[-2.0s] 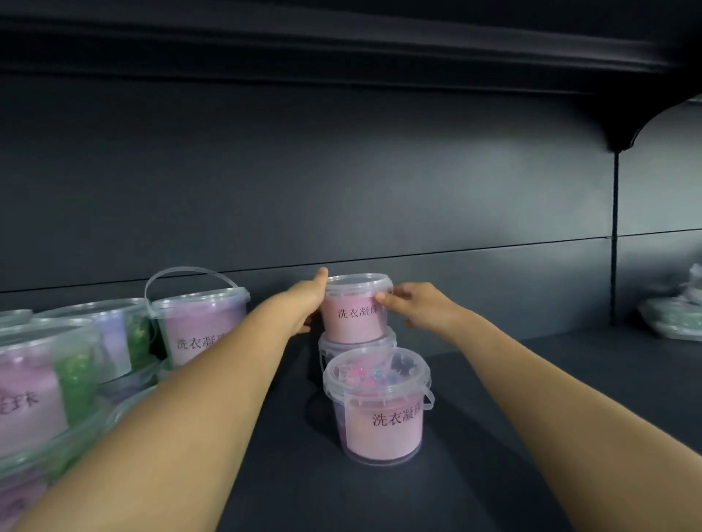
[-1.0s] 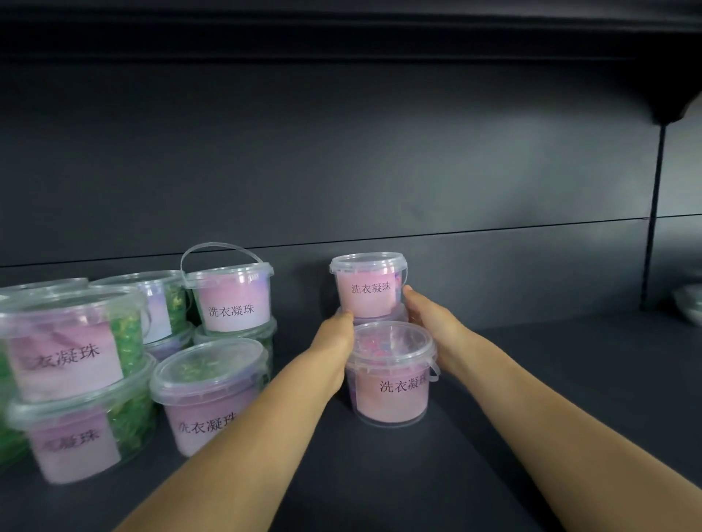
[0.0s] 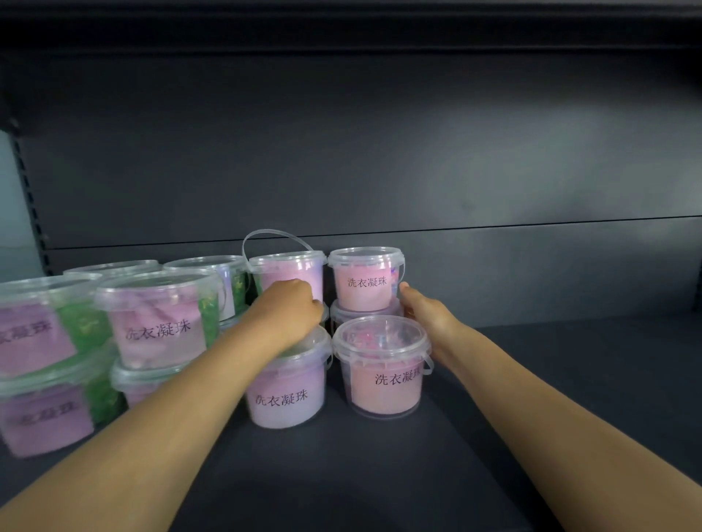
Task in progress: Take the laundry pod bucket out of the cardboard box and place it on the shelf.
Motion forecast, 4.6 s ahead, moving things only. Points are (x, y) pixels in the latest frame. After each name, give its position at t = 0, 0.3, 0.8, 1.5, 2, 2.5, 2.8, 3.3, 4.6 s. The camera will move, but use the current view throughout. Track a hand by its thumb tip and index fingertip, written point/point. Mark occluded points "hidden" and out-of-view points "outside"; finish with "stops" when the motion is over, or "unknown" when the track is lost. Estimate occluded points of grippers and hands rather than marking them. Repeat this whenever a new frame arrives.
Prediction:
green pod bucket with raised handle: (290, 274) (290, 274) (288, 283) (288, 286) (279, 286) (288, 285) stops
left hand: (312, 299)/(306, 317) (314, 328)/(311, 328) (264, 248)/(256, 244) (262, 266)/(260, 261) (249, 251)/(248, 248) (230, 277)/(215, 279) unknown
right hand: (398, 287)/(382, 313) (386, 303)/(387, 317) (328, 250)/(337, 232) (293, 268)/(306, 257) (296, 260)/(315, 258) (378, 276)/(398, 232) outside/(638, 435) unknown

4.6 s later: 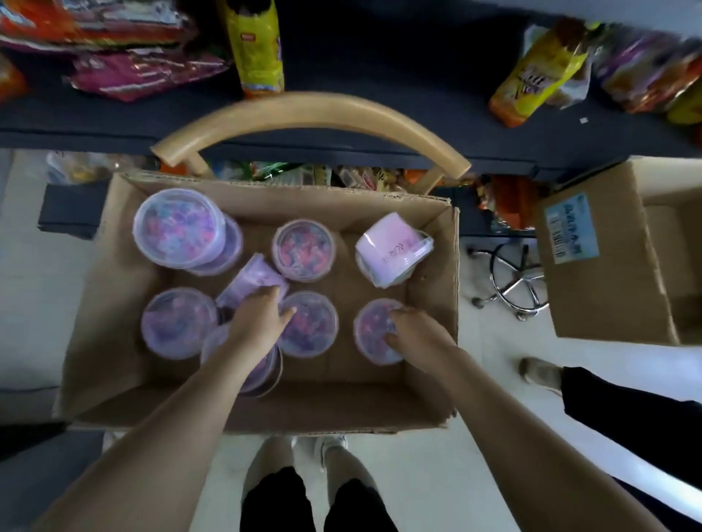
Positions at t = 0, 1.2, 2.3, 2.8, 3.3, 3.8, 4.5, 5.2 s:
pink laundry pod bucket: (381, 330) (373, 355) hidden hidden hidden hidden hidden hidden
left hand: (291, 307)/(276, 294) (276, 305)/(262, 307) unknown
right hand: (385, 332)/(391, 310) (371, 343)/(389, 327) unknown

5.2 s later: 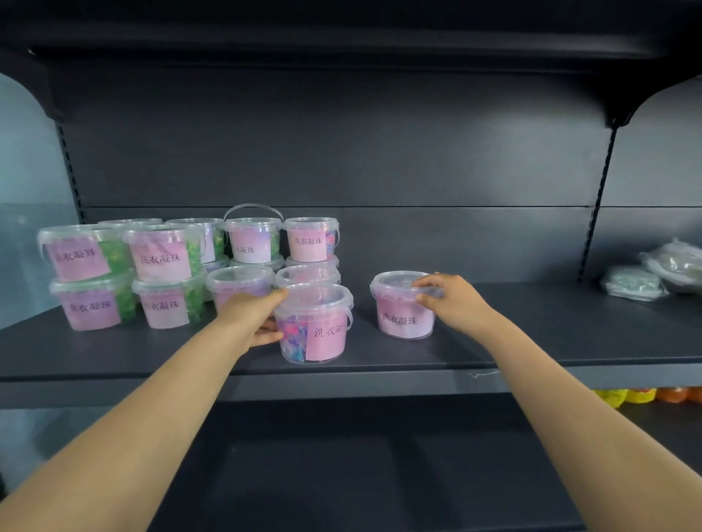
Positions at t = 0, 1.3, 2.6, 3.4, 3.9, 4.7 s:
pink laundry pod bucket: (314, 324) (322, 321) (336, 321) (375, 308) (373, 295) (375, 295)
pink laundry pod bucket: (404, 304) (370, 282) (365, 272) (367, 262) stops
left hand: (291, 291)/(283, 303) (340, 321)/(341, 294) (353, 318)/(346, 297) (366, 299)/(363, 285) (360, 283)/(361, 274) (316, 294)/(311, 282)
right hand: (419, 295)/(409, 285) (365, 272)/(373, 268) (369, 266)/(369, 261) (380, 299)/(387, 285) (382, 286)/(386, 273) (398, 301)/(408, 290)

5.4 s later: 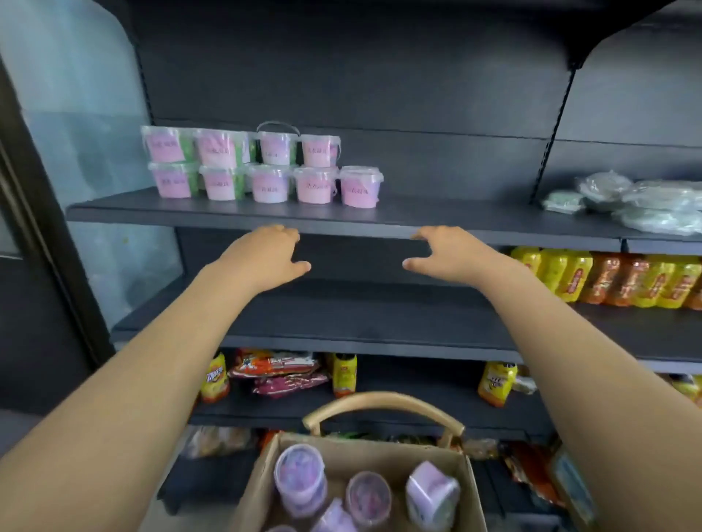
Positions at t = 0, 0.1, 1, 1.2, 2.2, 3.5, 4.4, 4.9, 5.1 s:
pink laundry pod bucket: (335, 519) (335, 519) (335, 519) (335, 519) (340, 530) (355, 491) (354, 482) (351, 451) (343, 396)
green laundry pod bucket: (432, 493) (432, 493) (432, 493) (432, 493) (432, 493) (419, 490) (403, 488) (419, 461) (420, 407)
left hand: (310, 261)/(296, 236) (320, 303)/(304, 274) outside (327, 527)/(316, 521) (343, 531)/outside (356, 492)/(347, 516) (350, 480)/(352, 499) (339, 440)/(346, 451) (329, 382)/(340, 391)
right hand: (403, 261)/(411, 233) (418, 301)/(423, 267) outside/(418, 529) outside outside (420, 494)/(435, 478) (410, 488)/(411, 493) (433, 446)/(422, 458) (435, 392)/(423, 405)

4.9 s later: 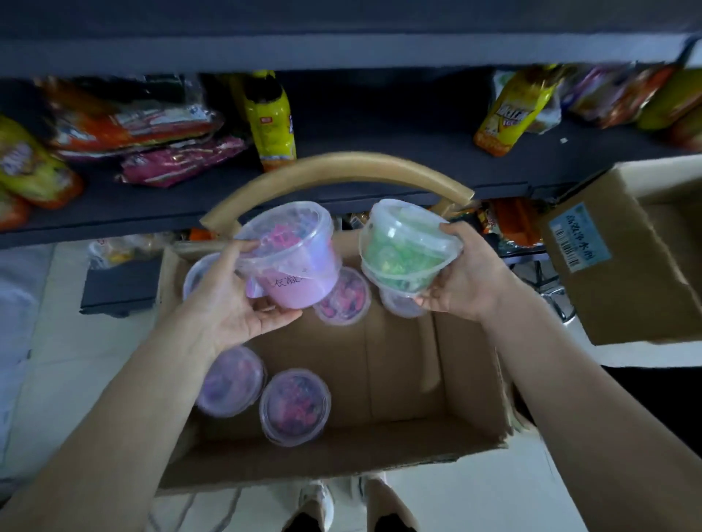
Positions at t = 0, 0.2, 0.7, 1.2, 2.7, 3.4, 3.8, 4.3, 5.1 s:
pink laundry pod bucket: (290, 255) (228, 158) hidden hidden hidden hidden hidden hidden hidden
green laundry pod bucket: (406, 249) (430, 163) hidden hidden hidden hidden hidden hidden hidden
left hand: (265, 243)/(282, 255) (173, 124)/(218, 150) unknown
right hand: (434, 228)/(410, 244) (479, 120)/(440, 159) unknown

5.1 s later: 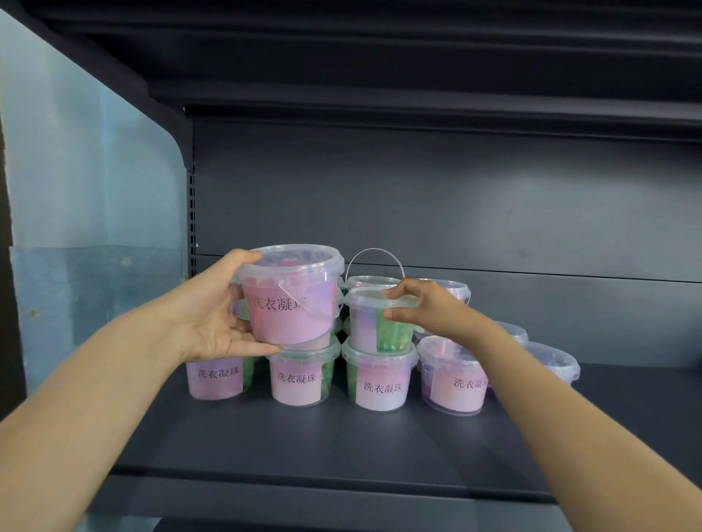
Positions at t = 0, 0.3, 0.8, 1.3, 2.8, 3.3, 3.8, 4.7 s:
pink laundry pod bucket: (291, 294) (296, 293) (296, 296) (302, 297) (454, 327) (488, 319) (473, 322) (479, 324)
green laundry pod bucket: (381, 320) (380, 320) (382, 321) (383, 321) hidden (395, 314) stops
left hand: (266, 262)/(277, 298) (273, 263)/(279, 295) (272, 265)/(279, 299) (280, 268)/(284, 298) (445, 296)/(420, 332) (485, 291)/(459, 312) (455, 292)/(440, 306) (511, 312)/(495, 291)
right hand: (381, 312)/(387, 303) (370, 304)/(382, 285) (385, 320)/(386, 297) (382, 308)/(386, 295) (537, 416)/(537, 403) (541, 439)/(545, 442) (540, 436)/(539, 433) (538, 435)/(535, 430)

